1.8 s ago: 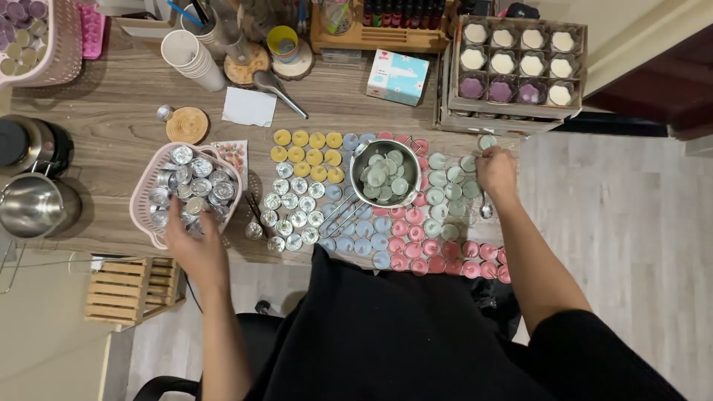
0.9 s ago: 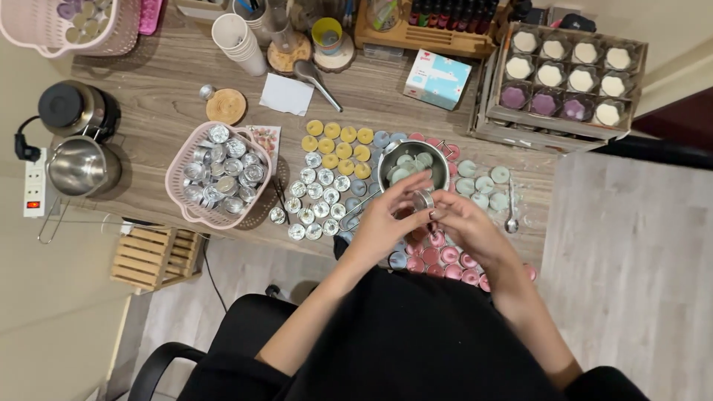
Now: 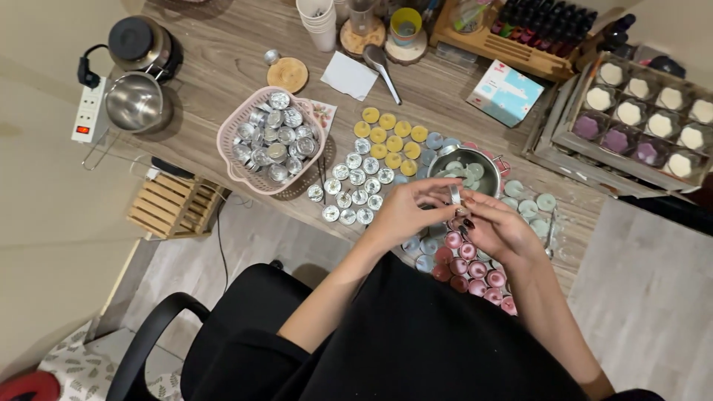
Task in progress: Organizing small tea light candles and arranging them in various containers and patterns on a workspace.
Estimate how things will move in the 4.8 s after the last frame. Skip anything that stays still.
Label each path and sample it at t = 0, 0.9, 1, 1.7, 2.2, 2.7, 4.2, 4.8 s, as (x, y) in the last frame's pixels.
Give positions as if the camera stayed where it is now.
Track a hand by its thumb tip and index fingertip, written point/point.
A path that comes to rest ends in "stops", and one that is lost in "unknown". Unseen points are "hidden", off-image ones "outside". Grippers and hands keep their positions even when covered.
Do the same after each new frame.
green tea light in metal cup: (455, 195) (397, 166) (366, 149) hidden hidden hidden hidden hidden
left hand: (454, 214)/(459, 181) (397, 178)/(398, 154) (366, 167)/(363, 142) (290, 150)/(271, 129) (325, 173)/(316, 152) (337, 170)/(334, 150) (466, 209)/(482, 197) (460, 216)/(471, 213)
right hand: (473, 202)/(459, 194) (491, 183)/(487, 182) (484, 187)/(483, 188) (548, 202)/(554, 198) (523, 192)/(528, 186) (520, 199)/(523, 191) (493, 217)/(497, 204) (479, 225)/(483, 213)

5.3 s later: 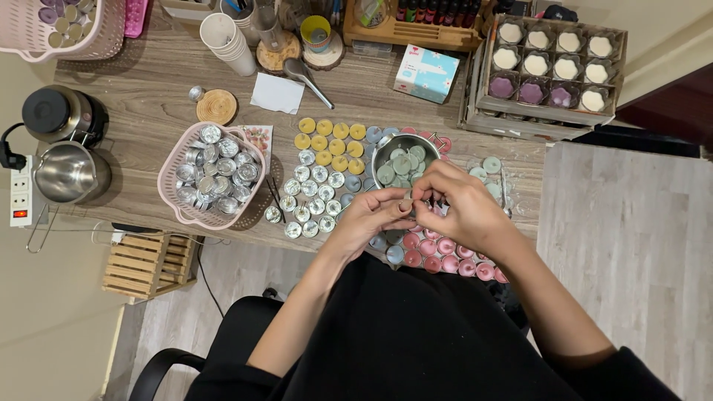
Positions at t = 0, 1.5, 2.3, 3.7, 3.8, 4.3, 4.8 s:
green tea light in metal cup: (477, 175) (482, 177) (447, 168) (417, 160) (415, 160) stops
left hand: (405, 204)/(418, 196) (228, 194)/(210, 179) (398, 183)/(400, 155) (405, 184)/(412, 161) (408, 186)/(413, 162) (391, 174)/(409, 172) (386, 170)/(403, 164)
right hand: (417, 209)/(419, 198) (485, 180)/(494, 178) (462, 170)/(457, 168) (438, 152)/(432, 152) stops

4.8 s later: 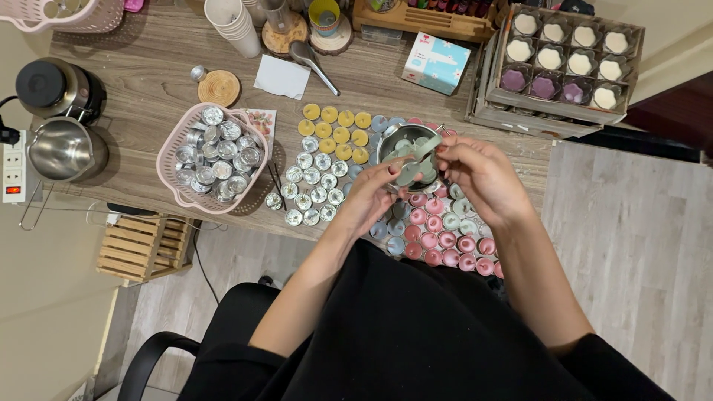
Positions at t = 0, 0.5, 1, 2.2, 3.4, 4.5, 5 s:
green tea light in metal cup: (423, 154) (429, 158) (435, 162) hidden hidden hidden hidden
green tea light in metal cup: hidden hidden hidden hidden (402, 193) (400, 192) (365, 184)
left hand: (396, 168)/(413, 161) (401, 180)/(412, 160) (406, 189)/(423, 168) (199, 160)/(217, 164) (376, 183)/(383, 170) (392, 195)/(400, 183) (359, 189)/(366, 182)
right hand: (447, 150)/(441, 151) (453, 156)/(440, 160) (459, 159)/(444, 157) (426, 164)/(428, 156) (411, 206)/(408, 191) (414, 195)/(409, 191) (446, 174)/(440, 171)

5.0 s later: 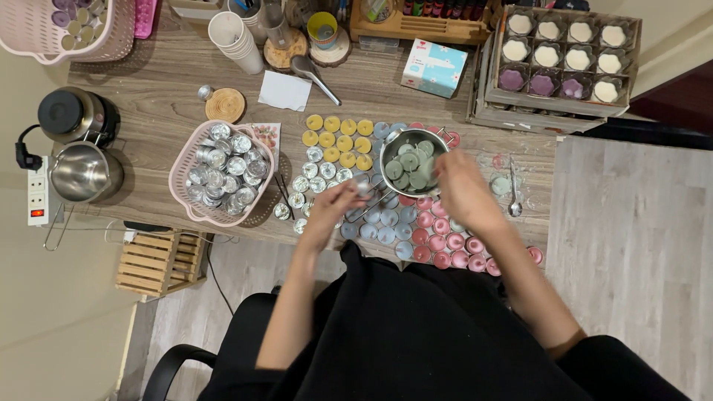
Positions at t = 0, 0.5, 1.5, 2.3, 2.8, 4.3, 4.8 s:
green tea light in metal cup: (500, 186) (497, 185) (493, 183) (443, 178) (429, 178) (441, 177) (437, 183)
left hand: (357, 193)/(364, 185) (239, 184)/(220, 170) (255, 210)/(236, 197) (429, 195)/(423, 148) (413, 191)/(421, 168) (415, 203)/(423, 171) (413, 207)/(422, 177)
right hand: (444, 174)/(437, 171) (493, 175)/(495, 168) (494, 194)/(498, 172) (438, 198)/(440, 162) (419, 203)/(423, 176) (428, 194)/(429, 186) (429, 201)/(429, 194)

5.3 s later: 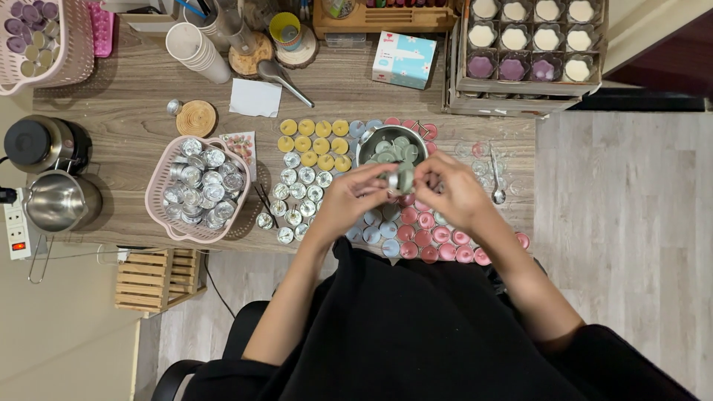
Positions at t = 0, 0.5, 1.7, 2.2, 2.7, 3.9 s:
green tea light in metal cup: (397, 180) (276, 173) hidden hidden hidden hidden
green tea light in metal cup: hidden hidden (390, 197) (370, 202) (377, 209) hidden
green tea light in metal cup: hidden hidden (446, 171) (446, 171) (446, 171) (463, 164)
left hand: (393, 197)/(398, 167) (283, 182)/(269, 163) (385, 232)/(371, 180) (384, 220)/(377, 181) (377, 226)/(376, 196) (229, 204)/(205, 183)
right hand: (415, 189)/(420, 183) (427, 165)/(421, 155) (393, 208)/(393, 194) (386, 201)/(380, 202) (395, 201)/(387, 203) (454, 169)/(463, 156)

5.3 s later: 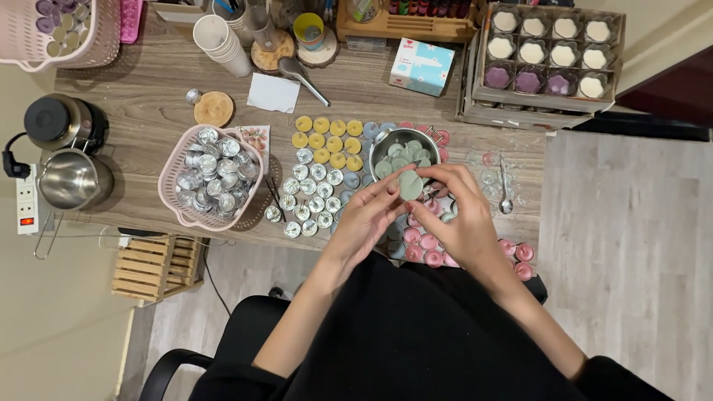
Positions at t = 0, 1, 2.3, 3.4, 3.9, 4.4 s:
green tea light in metal cup: (410, 185) (406, 192) (417, 182) (289, 182) hidden hidden
left hand: (394, 188)/(409, 169) (395, 195)/(409, 174) (409, 187)/(422, 165) (288, 175)/(287, 158) (223, 179)/(204, 167) (246, 177)/(215, 157)
right hand: (411, 208)/(421, 173) (409, 214)/(418, 183) (431, 184)/(432, 173) (459, 168)/(457, 165) (471, 205)/(478, 193) (454, 203)/(462, 180)

